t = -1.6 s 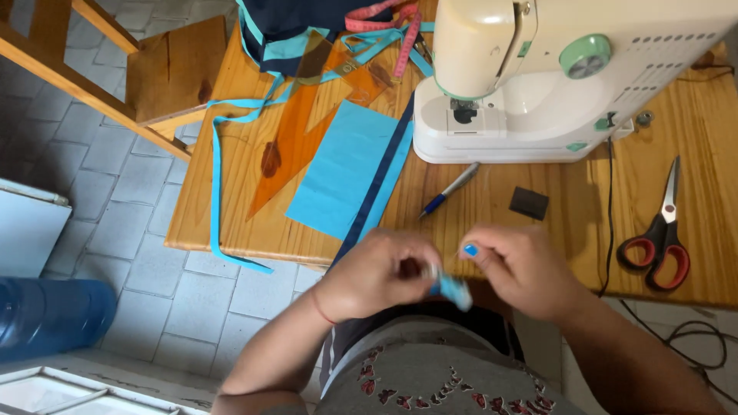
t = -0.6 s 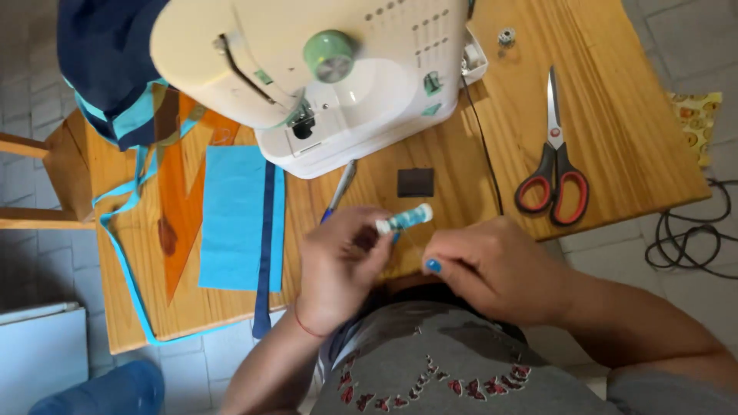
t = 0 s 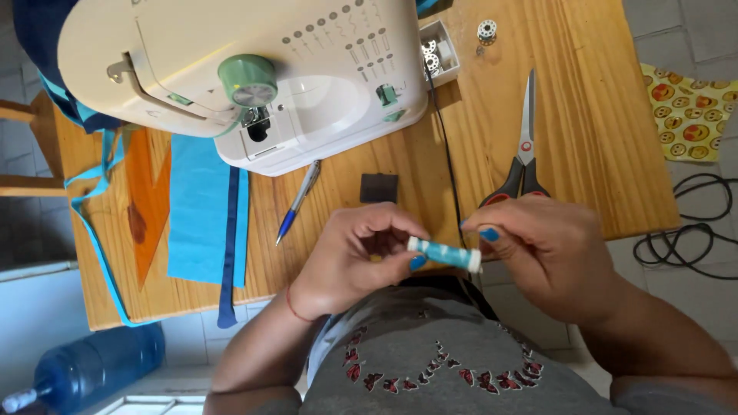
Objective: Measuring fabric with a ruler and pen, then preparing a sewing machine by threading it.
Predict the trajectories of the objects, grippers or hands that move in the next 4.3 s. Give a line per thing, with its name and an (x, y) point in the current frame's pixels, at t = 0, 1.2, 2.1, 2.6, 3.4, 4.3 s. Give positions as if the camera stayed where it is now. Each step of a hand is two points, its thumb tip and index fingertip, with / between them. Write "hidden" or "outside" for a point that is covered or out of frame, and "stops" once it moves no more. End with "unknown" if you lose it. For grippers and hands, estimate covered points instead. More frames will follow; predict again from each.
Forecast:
left hand: (424, 257)/(429, 242) (378, 210)/(378, 196) (359, 236)/(360, 230) (324, 250)/(329, 242) (328, 232)/(336, 211) (439, 122)/(440, 107)
right hand: (487, 231)/(468, 226) (464, 21)/(447, 8) (429, 12)/(437, 11) (469, 21)/(476, 8) (482, 52)/(479, 55) (462, 85)/(450, 80)

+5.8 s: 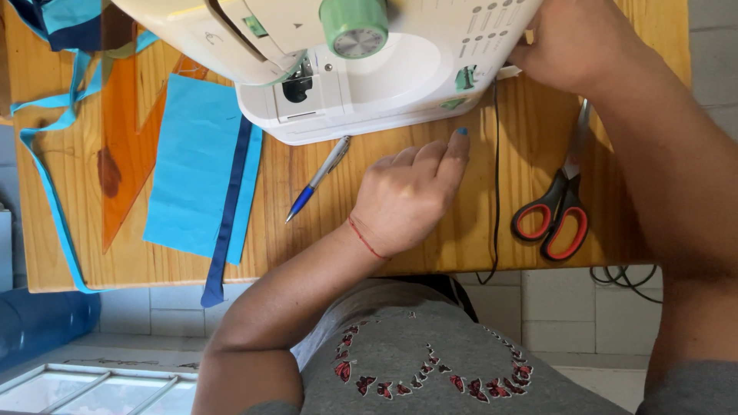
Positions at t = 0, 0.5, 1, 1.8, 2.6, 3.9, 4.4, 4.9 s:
metal bobbin with dark thread: hidden (426, 177) (113, 210) (320, 199) (241, 218) (271, 96) (271, 111) (271, 111)
left hand: (442, 160)/(459, 137) (425, 176)/(420, 157) (118, 190)/(99, 193) (322, 203)/(312, 186) (241, 220)/(241, 214) (267, 121)/(273, 105) (238, 129)/(247, 106) (212, 52)/(222, 53)
right hand: (511, 44)/(511, 20) (581, 9)/(586, 13) (714, 5)/(708, 5) (604, 126)/(603, 147) (298, 199)/(307, 194) unknown

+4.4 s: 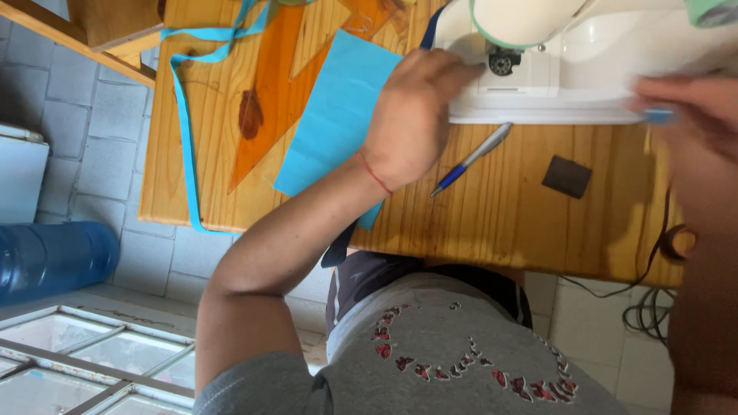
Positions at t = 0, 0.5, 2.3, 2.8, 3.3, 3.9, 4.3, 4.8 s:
left hand: (457, 91)/(484, 68) (448, 12)/(448, 16) (368, 82)/(369, 76) (357, 129)/(358, 116) (332, 105)/(327, 102) unknown
right hand: (616, 107)/(602, 64) outside unknown

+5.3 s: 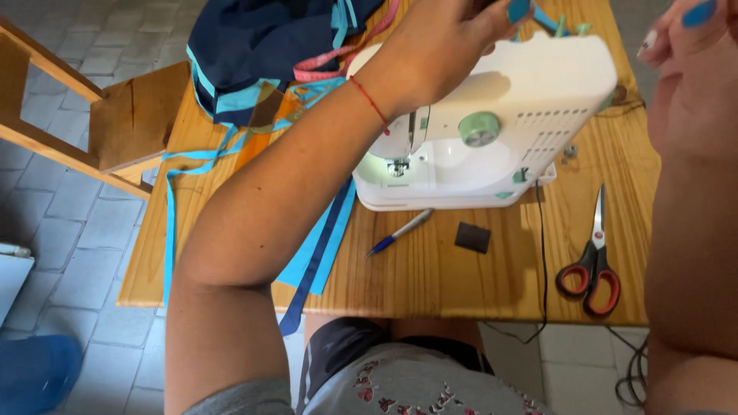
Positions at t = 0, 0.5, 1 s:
dark navy thread spool: (547, 48) outside outside
left hand: (501, 10)/(477, 27) outside/(555, 2) outside
right hand: (699, 8)/(666, 36) outside outside

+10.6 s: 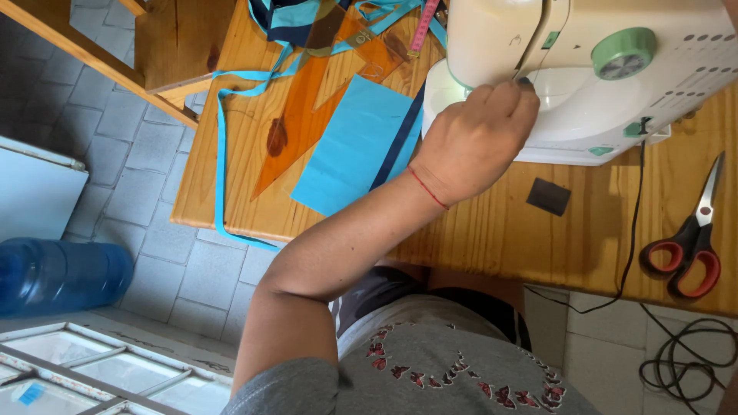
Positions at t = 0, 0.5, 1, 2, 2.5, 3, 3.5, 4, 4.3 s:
left hand: (496, 101)/(515, 103) (489, 119)/(520, 97) (487, 122)/(514, 101) (469, 111)/(471, 119) (522, 47)/(538, 71) unknown

